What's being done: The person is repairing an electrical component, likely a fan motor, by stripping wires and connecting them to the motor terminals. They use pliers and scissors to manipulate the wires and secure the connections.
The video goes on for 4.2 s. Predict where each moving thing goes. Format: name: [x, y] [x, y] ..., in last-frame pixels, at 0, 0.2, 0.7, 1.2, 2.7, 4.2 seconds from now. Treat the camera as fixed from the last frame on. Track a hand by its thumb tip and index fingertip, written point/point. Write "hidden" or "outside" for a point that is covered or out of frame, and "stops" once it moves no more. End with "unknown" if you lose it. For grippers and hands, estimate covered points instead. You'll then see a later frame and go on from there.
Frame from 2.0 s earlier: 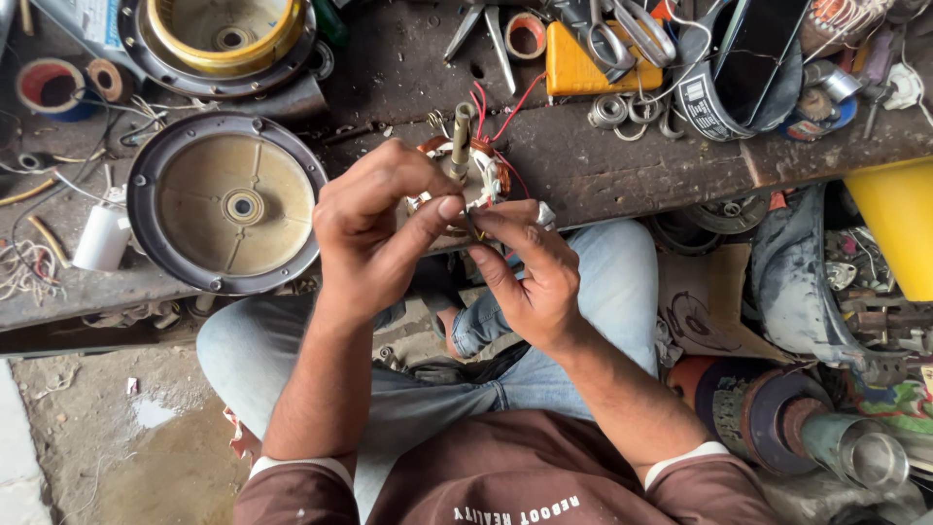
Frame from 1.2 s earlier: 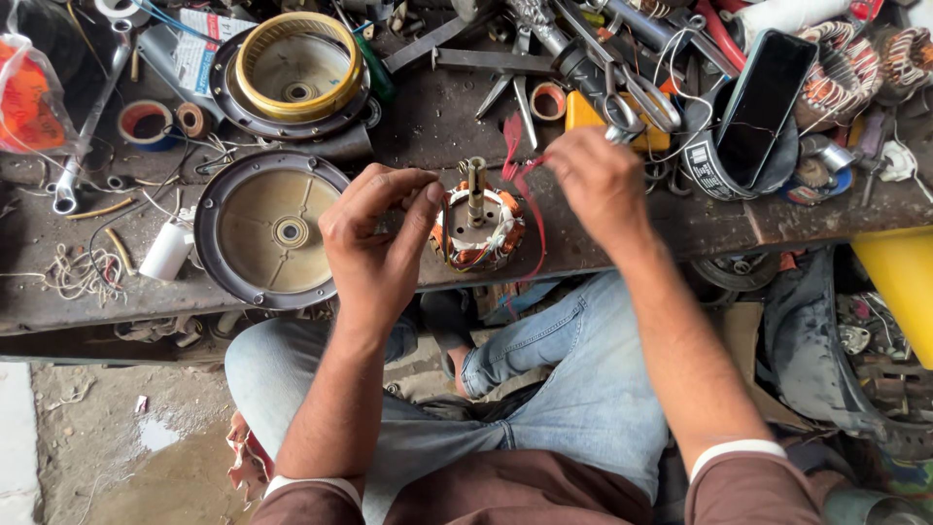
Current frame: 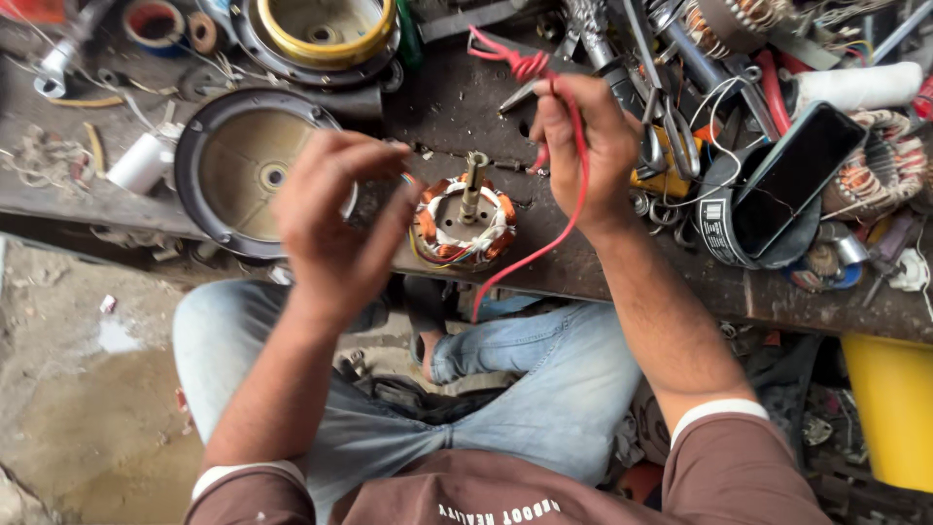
knotted red wire: [542, 69] [463, 237] [374, 224] [300, 192] [502, 319] [448, 217]
left hand: [420, 184]/[397, 153] [470, 292]/[441, 216] [358, 219]/[366, 181] [266, 195]/[273, 180] [494, 326]/[491, 306] [454, 244]/[469, 234]
right hand: [546, 102]/[545, 91] [525, 231]/[534, 220] [437, 359]/[448, 308] [502, 294]/[535, 239] [528, 303]/[557, 297] [600, 133]/[622, 122]

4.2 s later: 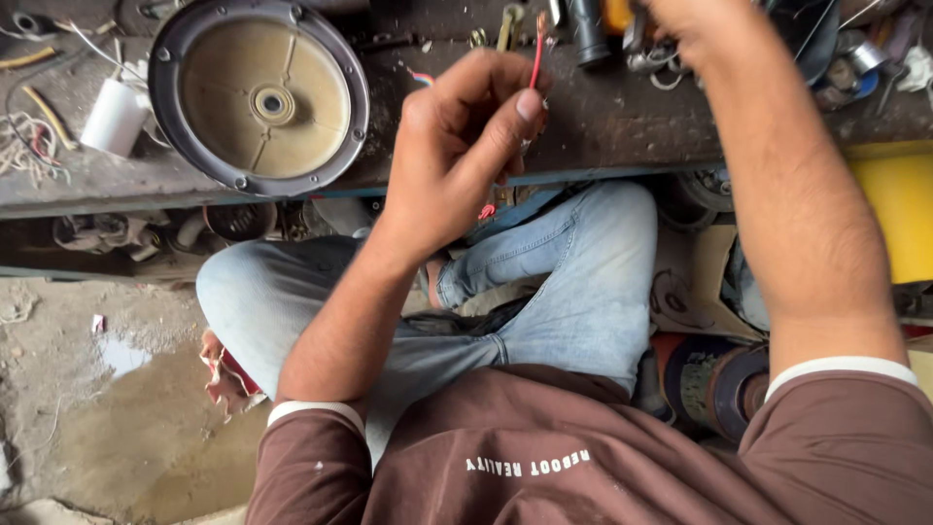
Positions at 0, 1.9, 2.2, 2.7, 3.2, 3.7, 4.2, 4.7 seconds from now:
knotted red wire: [536, 61] [495, 55] [492, 58] [517, 72] [543, 86] [557, 113] [550, 109] hidden
large metal scissors: hidden hidden [697, 139] [592, 132] [583, 135] [587, 153] [580, 153] [577, 144]
left hand: [533, 105]/[541, 98] [473, 74]/[483, 70] [478, 77]/[486, 79] [510, 93]/[506, 90] [524, 102]/[520, 91] [552, 161]/[532, 144] [556, 149]/[530, 146] [555, 127]/[509, 153]
right hand: [611, 7]/outside [805, 39]/[835, 0] [613, 216]/[660, 145] [552, 260]/[615, 183] [546, 246]/[606, 191] [537, 236]/[605, 197] [532, 229]/[597, 210] [552, 193]/[595, 195]

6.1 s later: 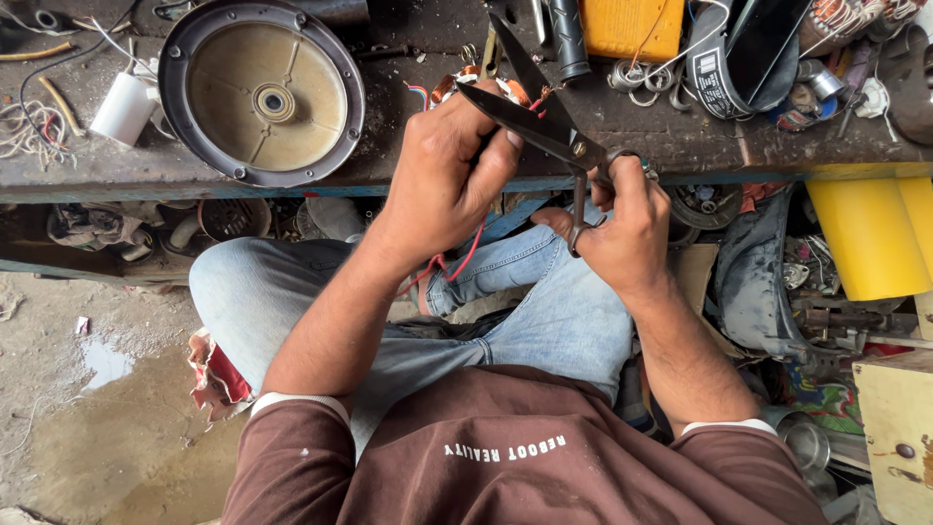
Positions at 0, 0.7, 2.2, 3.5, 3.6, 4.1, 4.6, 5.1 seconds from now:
knotted red wire: [445, 262] [427, 262] [382, 198] [348, 205] [354, 207] [436, 254] [417, 254] [515, 129]
large metal scissors: [577, 149] [576, 148] [683, 41] [554, 153] [554, 154] [594, 67] [532, 11] [536, 11]
left hand: [512, 133]/[524, 109] [514, 141]/[520, 133] [547, 154]/[547, 146] [505, 115]/[511, 106] [507, 115]/[512, 110] [508, 96]/[516, 67] [496, 105]/[504, 98] [509, 137]/[511, 134]
right hand: [528, 219]/[597, 180] [551, 183]/[597, 193] [572, 132]/[595, 119] [519, 248]/[574, 192] [522, 241]/[574, 199] [579, 139]/[604, 120] [579, 71]/[585, 24] [549, 128]/[537, 106]

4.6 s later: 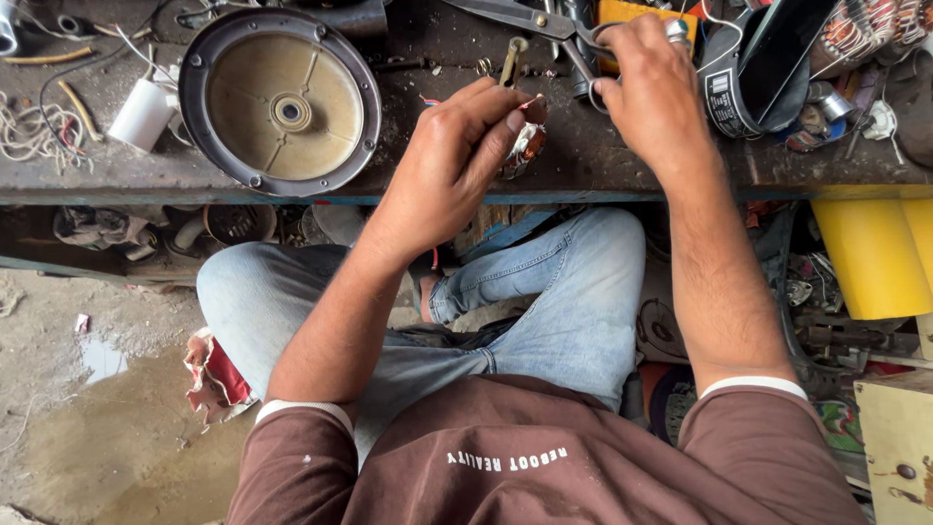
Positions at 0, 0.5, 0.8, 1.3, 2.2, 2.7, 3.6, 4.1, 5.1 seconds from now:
knotted red wire: [434, 258] [536, 140] [539, 144] [544, 152] [553, 144] [363, 196] [497, 178] [591, 270] [801, 267]
left hand: [519, 116]/[525, 109] [530, 148]/[531, 145] [541, 161]/[539, 145] [537, 155]/[528, 148] [538, 158]/[539, 141] [538, 154]/[541, 127] [517, 132]/[500, 129] [539, 149]/[525, 151] [568, 179]/[562, 164]
right hand: [594, 83]/[603, 38] [570, 140]/[561, 119] [569, 158]/[576, 150] [562, 145]/[560, 130] [578, 133]/[578, 126] [575, 142]/[586, 124] [504, 217]/[503, 200] [594, 214]/[607, 184] [703, 140]/[700, 118]

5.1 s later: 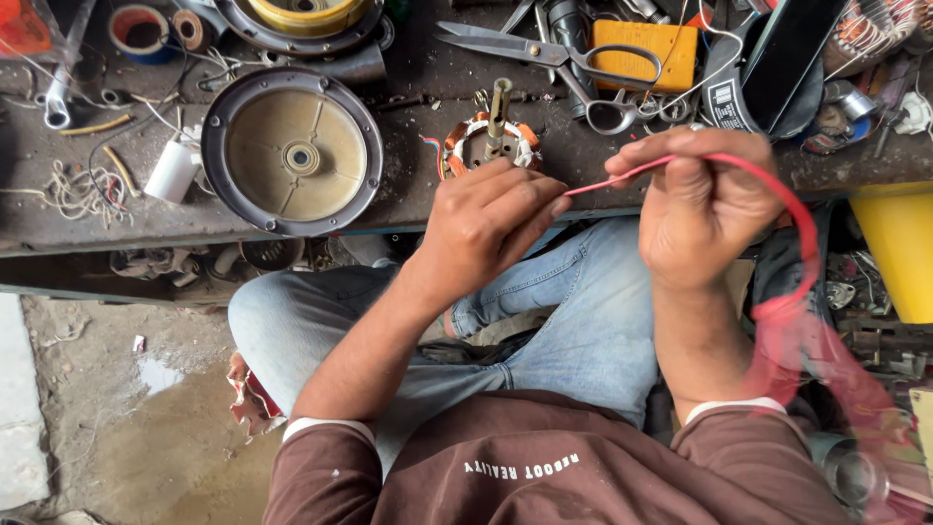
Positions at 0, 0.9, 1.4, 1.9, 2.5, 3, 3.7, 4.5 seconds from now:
knotted red wire: [795, 284] [704, 76] [716, 49] outside [693, 59] [662, 118] [538, 171] [643, 135]
fan motor stator with shaft: [491, 150] [486, 172] [490, 174] [509, 152] [507, 131] [510, 145] [516, 132] [508, 144]
left hand: [558, 206]/[551, 191] [497, 120]/[487, 81] [509, 130]/[511, 119] [509, 124]/[506, 87] [512, 128]/[514, 88] [509, 128]/[511, 84] [521, 118]/[510, 86] [515, 110]/[516, 73]
right hand: [684, 162]/[682, 140] [542, 41]/[548, 26] [608, 49]/[601, 36] outside outside [522, 25]/outside [502, 30]/outside [541, 74]/[523, 53]

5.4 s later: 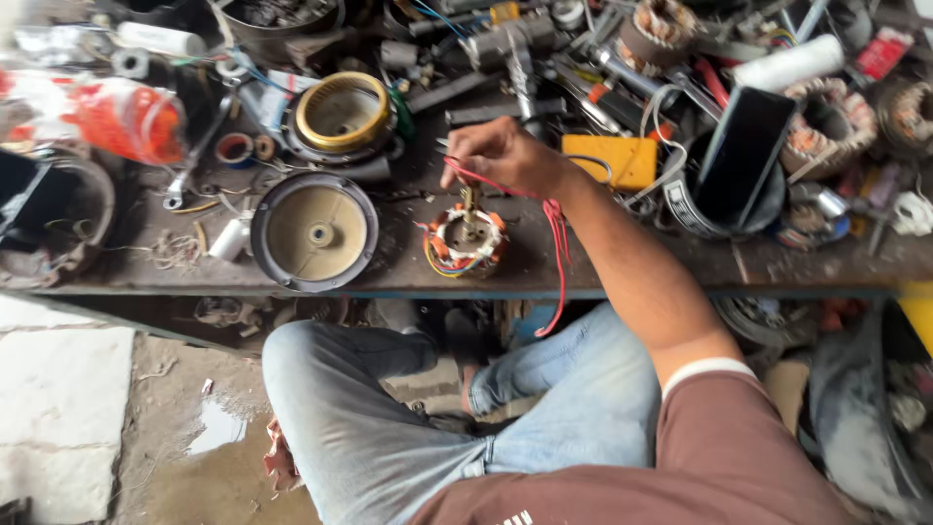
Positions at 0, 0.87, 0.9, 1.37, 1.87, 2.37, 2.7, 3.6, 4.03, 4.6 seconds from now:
knotted red wire: [553, 211] [475, 275] [476, 268] [512, 245] [434, 249] [466, 273] [464, 283] [449, 255] [543, 231] [531, 248]
left hand: [268, 155]/[277, 115] [240, 88]/[234, 51] [244, 89]/[237, 52] [326, 126]/[322, 76] [623, 417]/[641, 367] [713, 511]/[722, 439] [700, 516]/[703, 422] [397, 210]/[415, 194] [456, 212]/[456, 183] [461, 203]/[466, 196]
right hand: [460, 170]/[448, 183] [445, 193]/[435, 192] [445, 191]/[436, 188] [449, 185]/[451, 191] [462, 166]/[464, 177] [469, 177]/[469, 183] [466, 195]/[466, 204] [454, 176]/[448, 163] [463, 171]/[465, 149] [455, 186]/[457, 168]

